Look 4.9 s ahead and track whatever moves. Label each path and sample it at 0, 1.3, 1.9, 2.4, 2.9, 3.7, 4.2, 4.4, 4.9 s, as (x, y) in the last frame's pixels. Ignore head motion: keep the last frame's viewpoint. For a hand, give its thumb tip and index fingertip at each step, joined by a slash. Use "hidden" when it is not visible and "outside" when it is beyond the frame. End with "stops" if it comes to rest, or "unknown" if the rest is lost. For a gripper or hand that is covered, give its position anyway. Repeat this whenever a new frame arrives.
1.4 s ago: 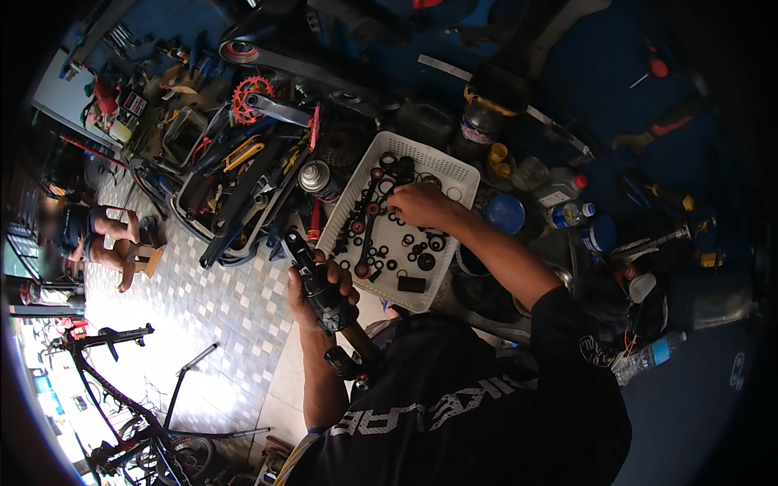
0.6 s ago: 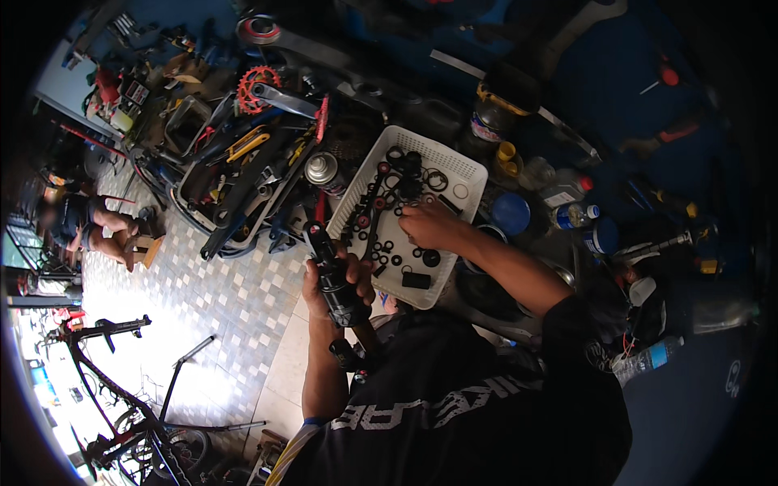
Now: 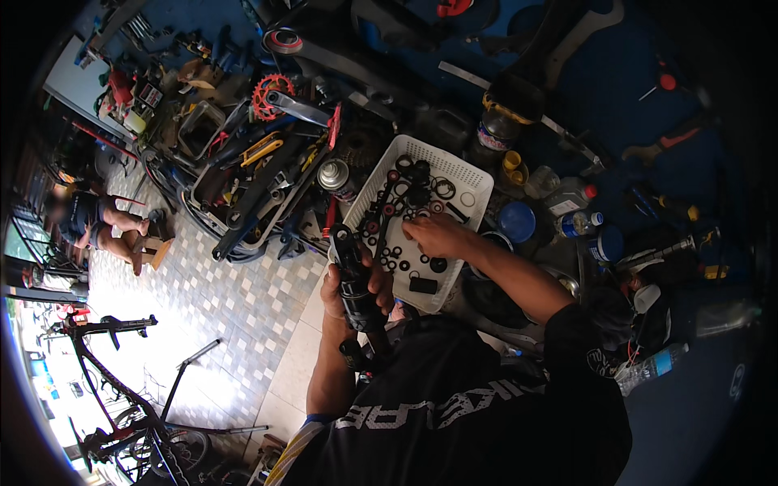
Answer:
black rear shock absorber: (360, 299) (377, 298) stops
small red spacer: hidden (369, 227) (373, 231) (374, 233) (372, 232) (382, 244) (376, 243) stops
left hand: (321, 267)/(364, 260) (341, 261)/(390, 257) (347, 264)/(392, 260) (359, 267)/(396, 256) (352, 266)/(390, 255) (359, 278)/(396, 268) (356, 280)/(394, 271) (344, 277)/(389, 271) (354, 283)/(391, 267)
right hand: (421, 241)/(417, 237) (389, 250)/(375, 233) (385, 244)/(380, 231) (385, 243)/(385, 234) (386, 228)/(386, 216) (393, 247)/(369, 229) (389, 247)/(364, 232) (382, 243)/(358, 227) (378, 241)/(352, 228)

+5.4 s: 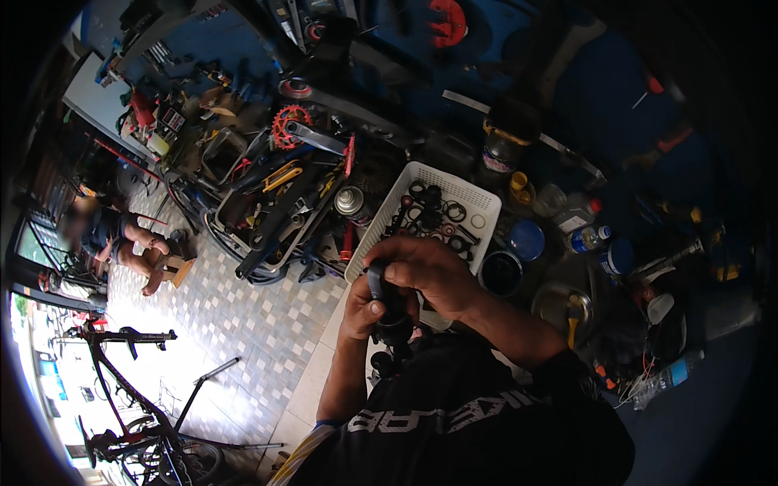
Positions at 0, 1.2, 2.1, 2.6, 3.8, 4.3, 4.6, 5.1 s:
black rear shock absorber: (391, 321) (389, 302) (410, 304) (416, 307) (407, 262) (405, 272) (397, 278) (368, 302)
left hand: (376, 306)/(403, 288) (380, 278)/(405, 267) (416, 272)/(430, 263) (435, 271)/(443, 272) (396, 212)/(400, 213) (404, 236)/(397, 226) (397, 255)/(403, 233) (367, 286)/(367, 262)
right hand: (390, 271)/(369, 261) (393, 247)/(382, 229) (430, 240)/(415, 214) (453, 249)/(426, 214) (421, 301)/(409, 272) (403, 319)/(399, 298) (405, 329)/(396, 312) (474, 225)/(472, 212)

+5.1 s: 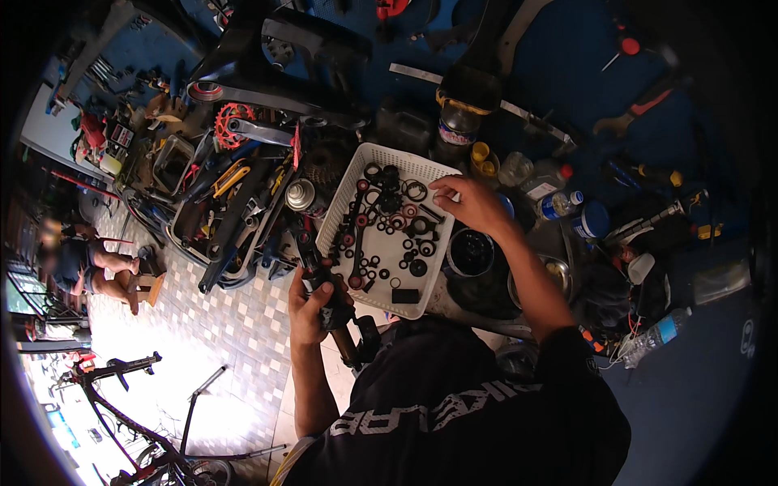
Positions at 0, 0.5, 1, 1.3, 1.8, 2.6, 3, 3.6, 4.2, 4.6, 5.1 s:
black rear shock absorber: (333, 301) (325, 320) (324, 324) (327, 318) (325, 319) (327, 312) (338, 310) (351, 303) stops
small red spacer: hidden hidden hidden hidden hidden hidden (349, 212) (339, 240) stops
left hand: (329, 285)/(327, 259) (319, 304)/(314, 282) (317, 309)/(312, 286) (322, 304)/(317, 280) (322, 306)/(316, 282) (326, 298)/(327, 271) (341, 294)/(340, 267) (362, 295)/(357, 264) (370, 304)/(360, 273) (364, 310)/(362, 274) (364, 306)/(357, 272)
right hand: (436, 203)/(432, 190) (391, 217)/(379, 215) (391, 241)/(372, 240) (378, 227)/(359, 221) (374, 207)/(367, 204) (365, 219)/(367, 212) (347, 218)/(348, 211) (343, 248)/(346, 234) (350, 258)/(341, 241) (347, 255)/(343, 237) (346, 243)/(332, 231)

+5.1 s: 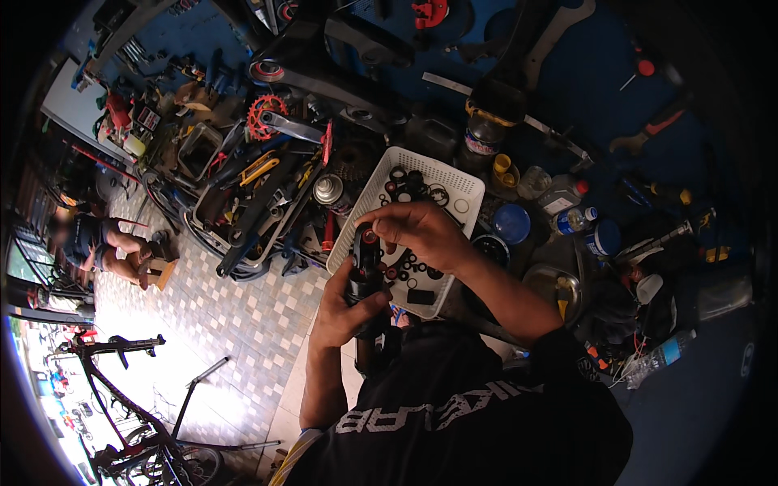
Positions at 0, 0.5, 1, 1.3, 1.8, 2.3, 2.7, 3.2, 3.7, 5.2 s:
black rear shock absorber: (368, 292) (369, 290) (365, 292) (362, 290) (370, 288) (371, 289) (366, 294) (364, 294) (363, 287) (383, 318)
left hand: (384, 299)/(379, 266) (392, 296)/(375, 271) (392, 293)/(369, 269) (385, 299)/(376, 267) (396, 296)/(377, 264) (394, 295)/(372, 265) (384, 295)/(372, 267) (380, 294)/(371, 268) (378, 288)/(358, 271) (390, 341)/(394, 301)
right hand: (373, 235)/(360, 223) (384, 243)/(365, 225) (382, 243)/(361, 229) (375, 244)/(354, 223) (381, 237)/(362, 228) (377, 243)/(359, 232) (384, 235)/(367, 213) (401, 255)/(375, 239) (417, 295)/(377, 254) (428, 301)/(422, 282)

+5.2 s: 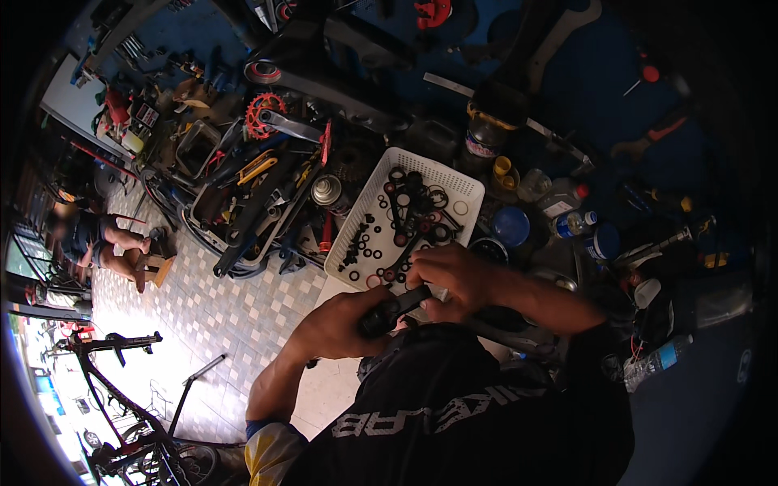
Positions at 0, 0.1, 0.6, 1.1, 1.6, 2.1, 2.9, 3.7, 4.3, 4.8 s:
black rear shock absorber: (379, 318) (383, 313) (383, 306) (396, 282) (394, 296) (397, 282) (397, 283) (181, 96) (232, 65) (279, 99)
left hand: (386, 341)/(390, 301) (396, 338)/(397, 295) (379, 325)/(387, 288) (407, 309)/(412, 267) (389, 319)/(395, 291) (412, 309)/(418, 274) (394, 313)/(410, 282) (199, 104)/(178, 67) (245, 80)/(234, 27) (303, 98)/(280, 51)
right hand: (424, 302)/(418, 283) (417, 298)/(410, 276) (427, 298)/(417, 277) (420, 260)/(416, 242) (436, 292)/(427, 271) (428, 262)/(423, 241) (441, 280)/(440, 260) (432, 249)/(434, 226) (435, 263)/(436, 241) (435, 254)/(438, 232)

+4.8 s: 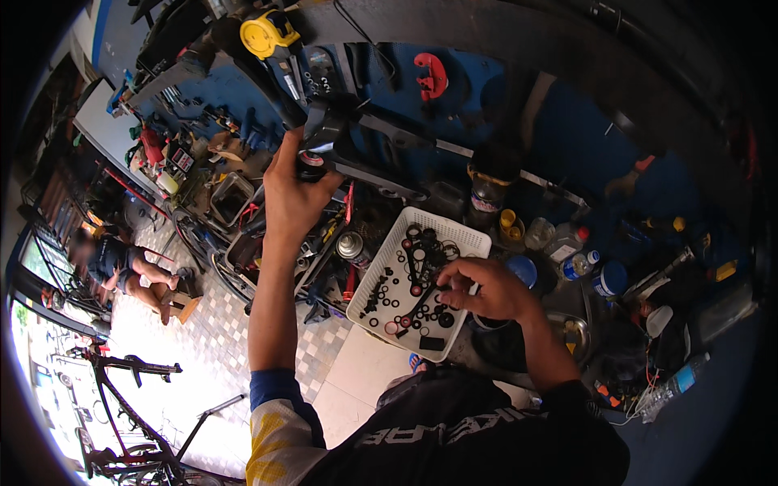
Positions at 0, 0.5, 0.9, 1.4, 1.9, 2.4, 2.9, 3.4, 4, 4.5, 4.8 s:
black rear shock absorber: (311, 170) (334, 181) (349, 190) (346, 191) (338, 186) (286, 184) (269, 177) (335, 192) (347, 199) (357, 200) (357, 200)
black bike frame with red bearings: (344, 149) (363, 158) (375, 159) (375, 160) (367, 153) (349, 153) (320, 125) (346, 141) (342, 149) stops
silver pivot pin: hidden hidden hidden hidden hidden (375, 117) hidden hidden (438, 147) hidden hidden
left hand: (330, 171)/(311, 130) (358, 174)/(328, 136) (379, 185)/(338, 147) (373, 187)/(336, 146) (369, 182)/(331, 141) (312, 191)/(290, 139) (300, 185)/(271, 128) (371, 190)/(327, 149) (373, 200)/(327, 168) (347, 309)/(357, 310) (389, 312)/(393, 309)
right hand: (442, 302)/(445, 284) (441, 243)/(445, 230) (423, 255)/(425, 239) (511, 172)/(507, 156) (400, 111)/(392, 89) (377, 102)/(373, 93) (345, 98)/(352, 82) (362, 110)/(363, 98) (447, 150)/(446, 122) (433, 240)/(433, 233) (433, 241)/(432, 237)

